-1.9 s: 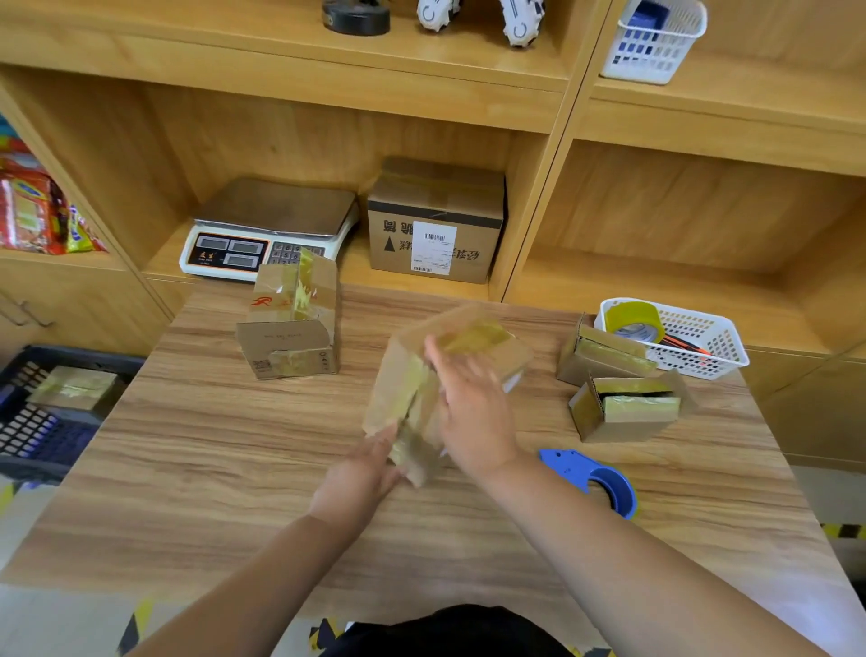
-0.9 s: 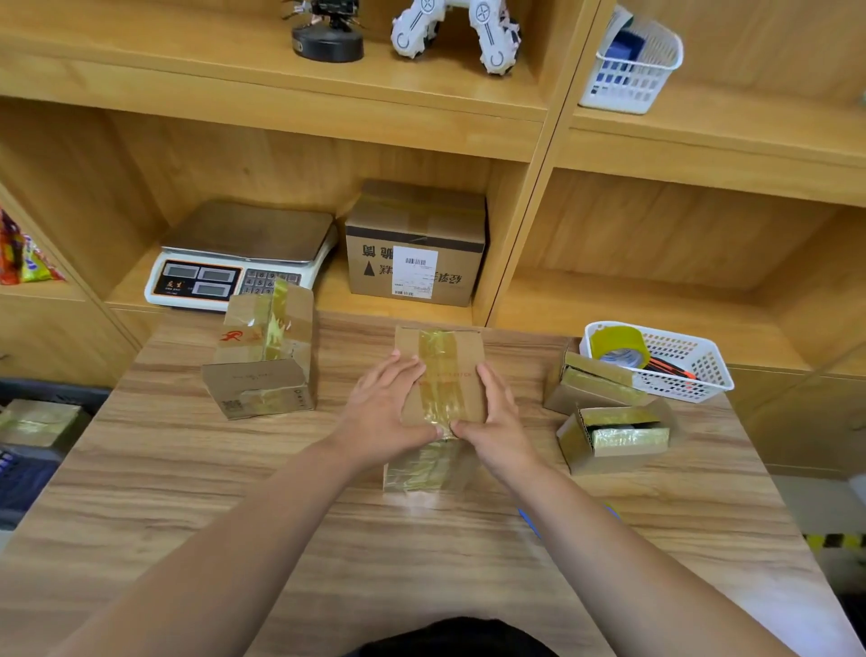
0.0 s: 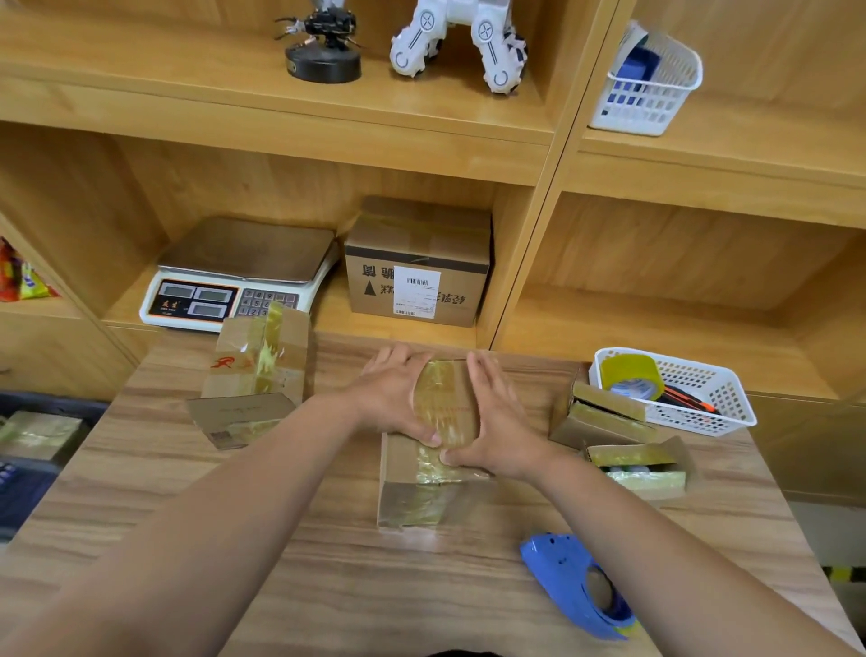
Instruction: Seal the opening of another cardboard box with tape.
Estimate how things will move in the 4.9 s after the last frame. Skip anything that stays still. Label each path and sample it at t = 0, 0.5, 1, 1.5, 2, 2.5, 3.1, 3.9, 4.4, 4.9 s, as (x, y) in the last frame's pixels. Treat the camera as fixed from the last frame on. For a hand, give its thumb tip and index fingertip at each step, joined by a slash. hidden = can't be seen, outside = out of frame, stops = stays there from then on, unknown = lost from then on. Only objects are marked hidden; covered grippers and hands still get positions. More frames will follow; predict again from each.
taped cardboard box with red sticker and white label: (433, 443) (437, 435) (437, 430) (437, 424) (436, 426) (437, 428) (433, 439) (434, 496) stops
left hand: (444, 442)/(436, 350) (440, 394)/(435, 355) (428, 360)/(433, 354) (417, 347)/(433, 349) (418, 353)/(429, 352) (421, 352)/(429, 356) (424, 357)/(431, 364) (428, 466)/(430, 417) (436, 544)/(438, 452) (433, 509)/(420, 428)
right hand: (434, 458)/(470, 348) (430, 412)/(441, 348) (432, 361)/(450, 358) (433, 413)/(436, 351) (433, 357)/(439, 356) (425, 355)/(440, 367) (426, 406)/(448, 347) (423, 488)/(465, 405) (438, 497)/(434, 449) (445, 471)/(479, 421)

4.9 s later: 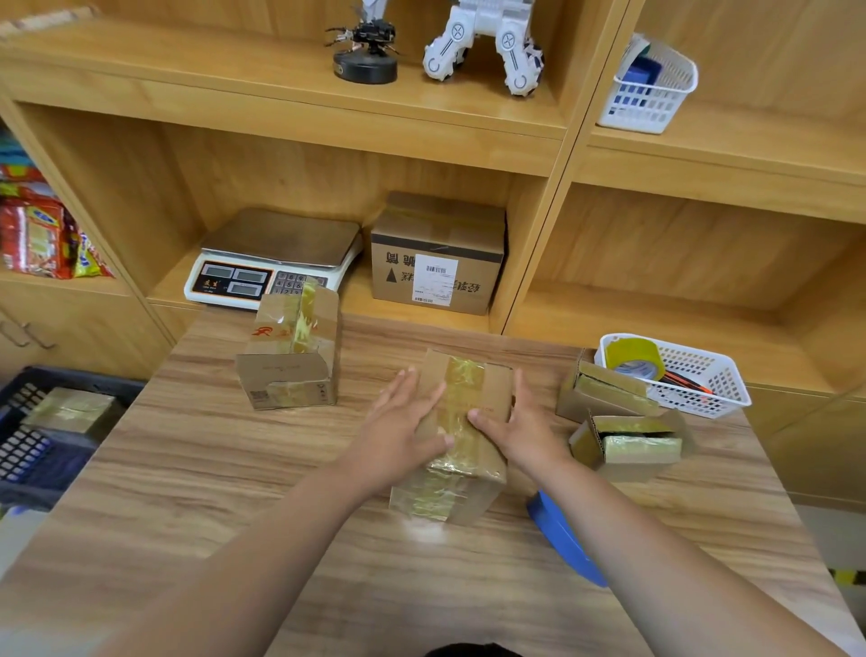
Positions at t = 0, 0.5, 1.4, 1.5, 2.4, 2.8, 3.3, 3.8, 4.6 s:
taped cardboard box with red sticker and white label: (456, 438) (457, 416) (445, 430) (445, 428) (449, 441) (455, 459) stops
left hand: (456, 441)/(445, 376) (454, 403)/(417, 336) (426, 461)/(404, 414) (423, 459)/(406, 413) (419, 463)/(416, 413) (407, 463)/(411, 416) (432, 431)/(393, 404) (439, 436)/(393, 405) (407, 426)/(399, 405)
right hand: (466, 413)/(495, 375) (500, 368)/(523, 345) (434, 440)/(490, 377) (433, 435)/(486, 371) (464, 407)/(499, 385) (508, 408)/(526, 423) (436, 432)/(516, 397) (467, 414)/(505, 400) (510, 408)/(506, 427)

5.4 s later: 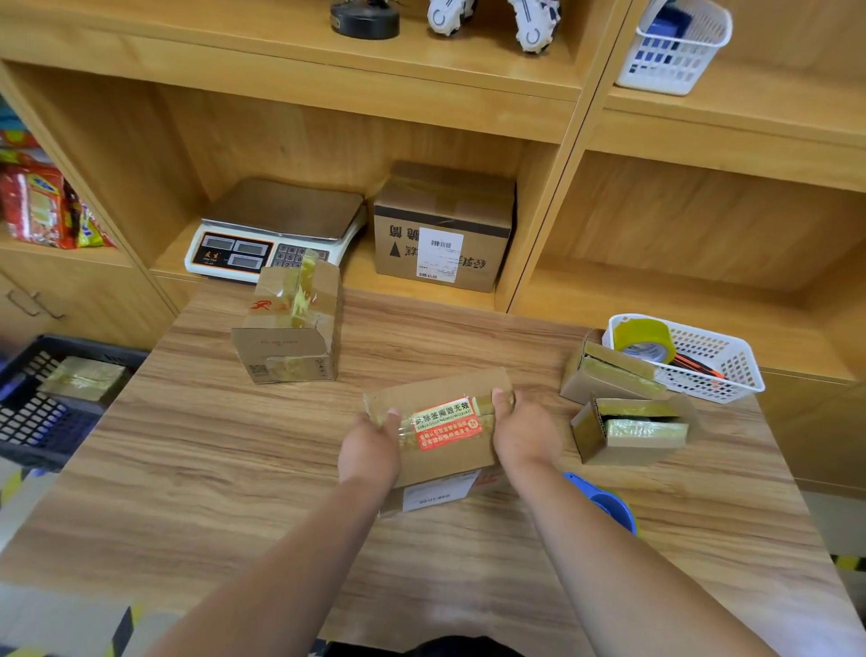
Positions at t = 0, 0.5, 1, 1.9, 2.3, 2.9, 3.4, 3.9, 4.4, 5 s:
taped cardboard box with red sticker and white label: (442, 438) (442, 440) (445, 406) (438, 413) (443, 410) (444, 411) (443, 403) (442, 395) stops
left hand: (388, 406)/(372, 423) (376, 406)/(373, 425) (389, 415)/(349, 401) (429, 422)/(400, 355) (435, 430)/(409, 357) (441, 426)/(411, 332) (443, 421)/(460, 316) (457, 391)/(474, 321) (466, 350)/(471, 319) (458, 319)/(468, 320)
right hand: (502, 385)/(513, 393) (513, 405)/(500, 430) (512, 351)/(507, 350) (440, 430)/(453, 383) (438, 428)/(487, 364) (442, 419)/(497, 342) (443, 407)/(484, 321) (445, 376)/(474, 336) (457, 345)/(476, 335) (471, 334)/(474, 334)

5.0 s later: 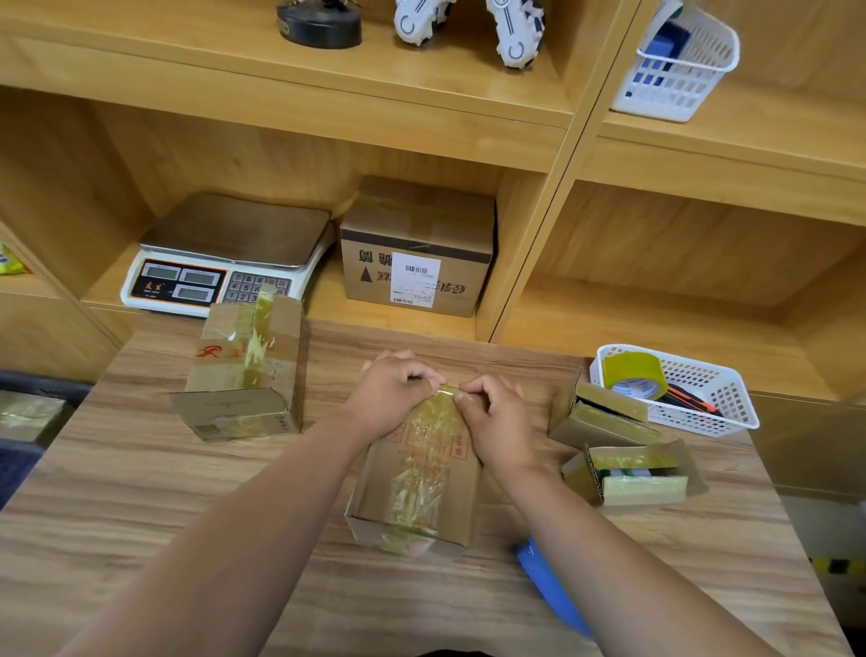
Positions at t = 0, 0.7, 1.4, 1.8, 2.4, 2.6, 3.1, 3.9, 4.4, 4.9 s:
taped cardboard box with red sticker and white label: (419, 469) (422, 465) (417, 493) (398, 511) (371, 497) (362, 496) (365, 485) (386, 482) (392, 485) (390, 496)
left hand: (438, 378)/(449, 380) (418, 372)/(437, 378) (420, 400)/(426, 411) (409, 431)/(414, 441) (313, 501)/(282, 457) (310, 511)/(273, 467) (314, 486)/(307, 471) (341, 431)/(323, 455) (340, 422)/(319, 457) (295, 526)/(298, 524)
right hand: (454, 395)/(458, 395) (431, 398)/(451, 396) (455, 414)/(448, 416) (435, 451)/(435, 451) (337, 538)/(343, 552) (374, 510)/(367, 518) (424, 467)/(464, 421) (427, 471)/(459, 424) (427, 470)/(459, 420) (436, 470)/(457, 421)

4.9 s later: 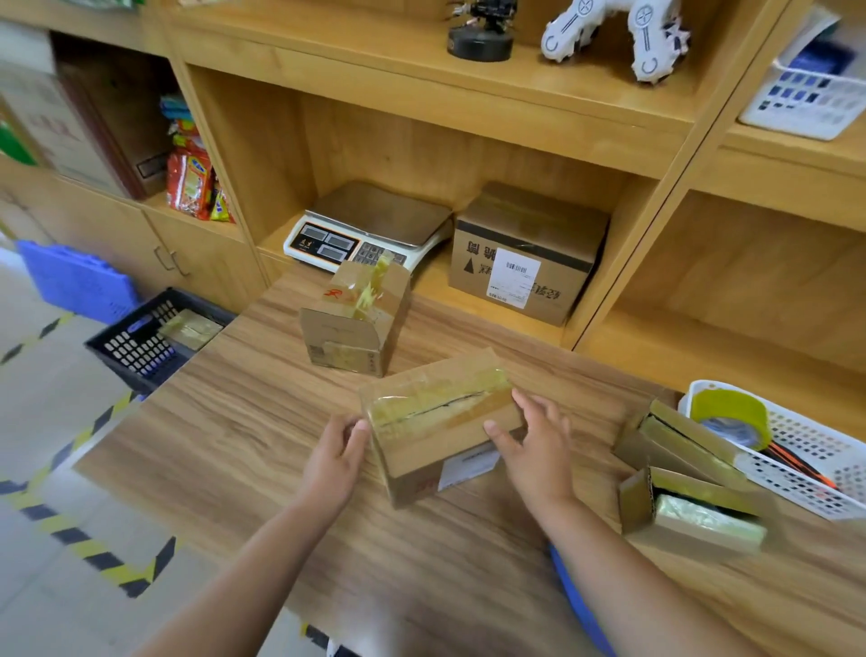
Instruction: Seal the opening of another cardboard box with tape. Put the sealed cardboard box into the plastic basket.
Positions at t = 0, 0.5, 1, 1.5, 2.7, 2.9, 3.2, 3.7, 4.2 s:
taped cardboard box with red sticker and white label: (442, 427) (413, 424) (271, 435) (53, 457) (129, 347) (150, 334) (155, 338) (159, 381) (189, 405)
left hand: (364, 421)/(366, 424) (339, 483)/(330, 446) (69, 498)/(49, 466) outside outside outside outside (25, 263)/(21, 267) (86, 312)/(96, 316)
right hand: (487, 416)/(517, 387) (456, 445)/(461, 420) (237, 435)/(233, 398) outside (11, 261)/(37, 261) (21, 251)/(43, 249) (19, 249)/(43, 249) (64, 292)/(70, 292) (132, 341)/(146, 339)

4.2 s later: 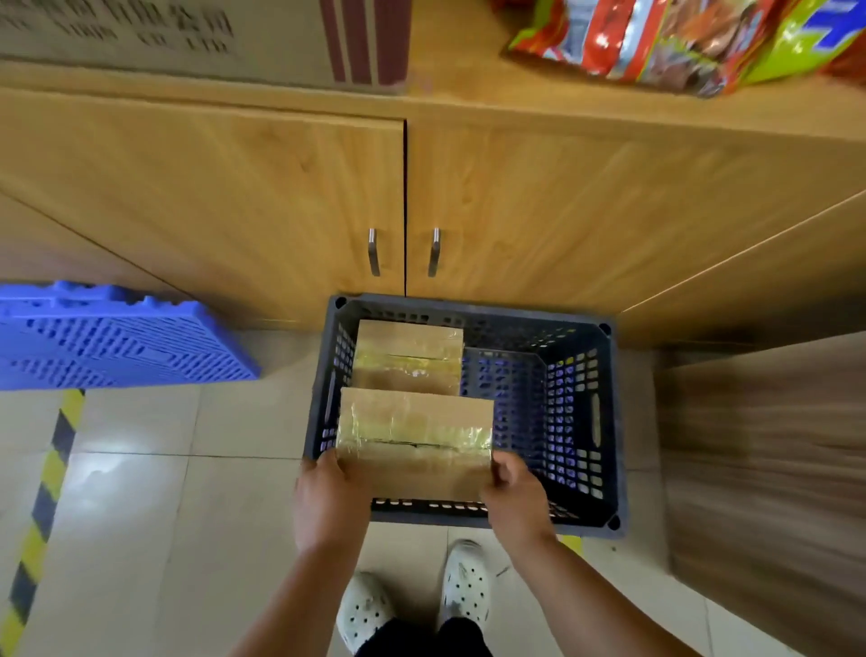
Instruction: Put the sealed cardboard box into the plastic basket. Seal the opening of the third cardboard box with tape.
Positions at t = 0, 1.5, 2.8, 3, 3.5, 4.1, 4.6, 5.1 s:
taped cardboard box with red sticker and white label: (414, 444) (413, 428) (386, 398) stops
left hand: (336, 473)/(345, 463) (405, 422)/(381, 372) unknown
right hand: (484, 483)/(484, 456) (464, 425)/(473, 374) unknown

